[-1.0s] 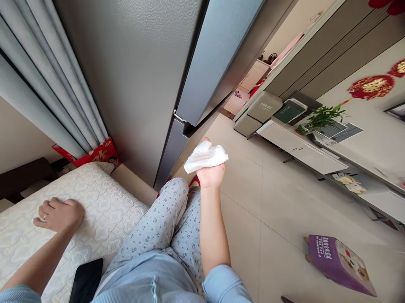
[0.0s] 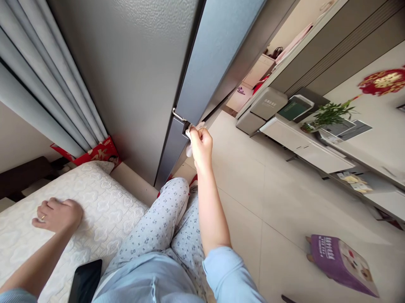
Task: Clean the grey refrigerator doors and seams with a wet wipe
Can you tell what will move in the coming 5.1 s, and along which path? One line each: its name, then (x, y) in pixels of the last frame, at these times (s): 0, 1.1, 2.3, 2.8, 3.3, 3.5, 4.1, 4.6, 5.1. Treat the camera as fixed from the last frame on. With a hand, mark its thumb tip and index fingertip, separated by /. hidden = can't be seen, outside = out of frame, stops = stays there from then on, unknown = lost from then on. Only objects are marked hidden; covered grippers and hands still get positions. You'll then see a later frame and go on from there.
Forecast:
white wet wipe: (192, 141) (213, 126) hidden hidden (221, 120) (218, 121) (211, 126) (205, 135) (190, 134)
right hand: (192, 126)/(200, 140) (211, 104)/(216, 113) unknown

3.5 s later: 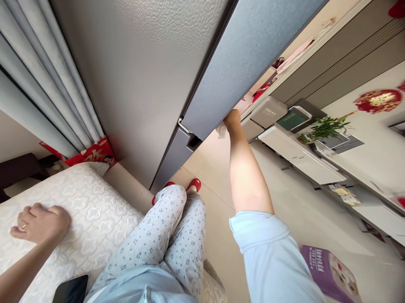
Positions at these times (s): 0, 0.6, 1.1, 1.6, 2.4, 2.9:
white wet wipe: (221, 129) (215, 135) (209, 145) (194, 145) (195, 143) (208, 146)
right hand: (225, 112)/(223, 115) (221, 118)/(218, 123) (213, 124)/(214, 133) (198, 139)/(191, 147) (197, 137)/(200, 145) (213, 124)/(211, 130)

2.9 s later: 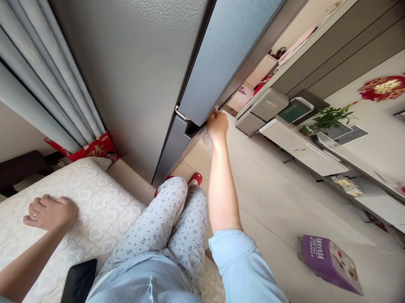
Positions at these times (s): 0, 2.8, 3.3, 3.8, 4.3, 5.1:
white wet wipe: (207, 136) hidden (217, 122) (212, 128) (205, 141) (196, 145)

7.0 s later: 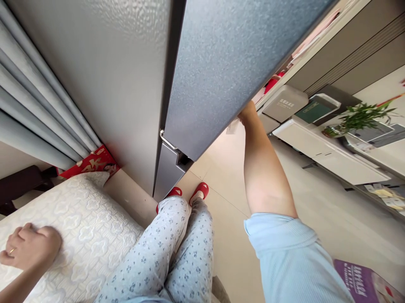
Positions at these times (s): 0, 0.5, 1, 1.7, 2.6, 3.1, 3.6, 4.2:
white wet wipe: hidden hidden (230, 128) (221, 141) (193, 157) (199, 170) (212, 154) (218, 140)

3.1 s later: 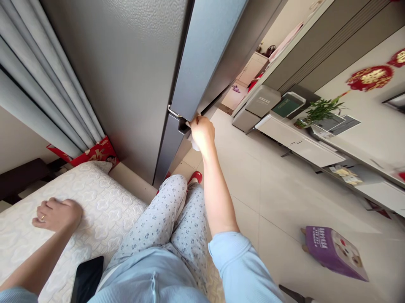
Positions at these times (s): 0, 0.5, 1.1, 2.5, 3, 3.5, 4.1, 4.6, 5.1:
white wet wipe: (194, 141) (202, 132) (206, 124) (218, 112) (217, 112) (211, 119) (202, 130) (193, 140) (194, 141)
right hand: (194, 118)/(193, 128) (203, 108)/(201, 120) (209, 101)/(205, 113) (219, 95)/(218, 99) (217, 94)/(217, 99) (213, 99)/(211, 108) (206, 106)/(202, 118) (197, 116)/(193, 127) (198, 116)/(194, 129)

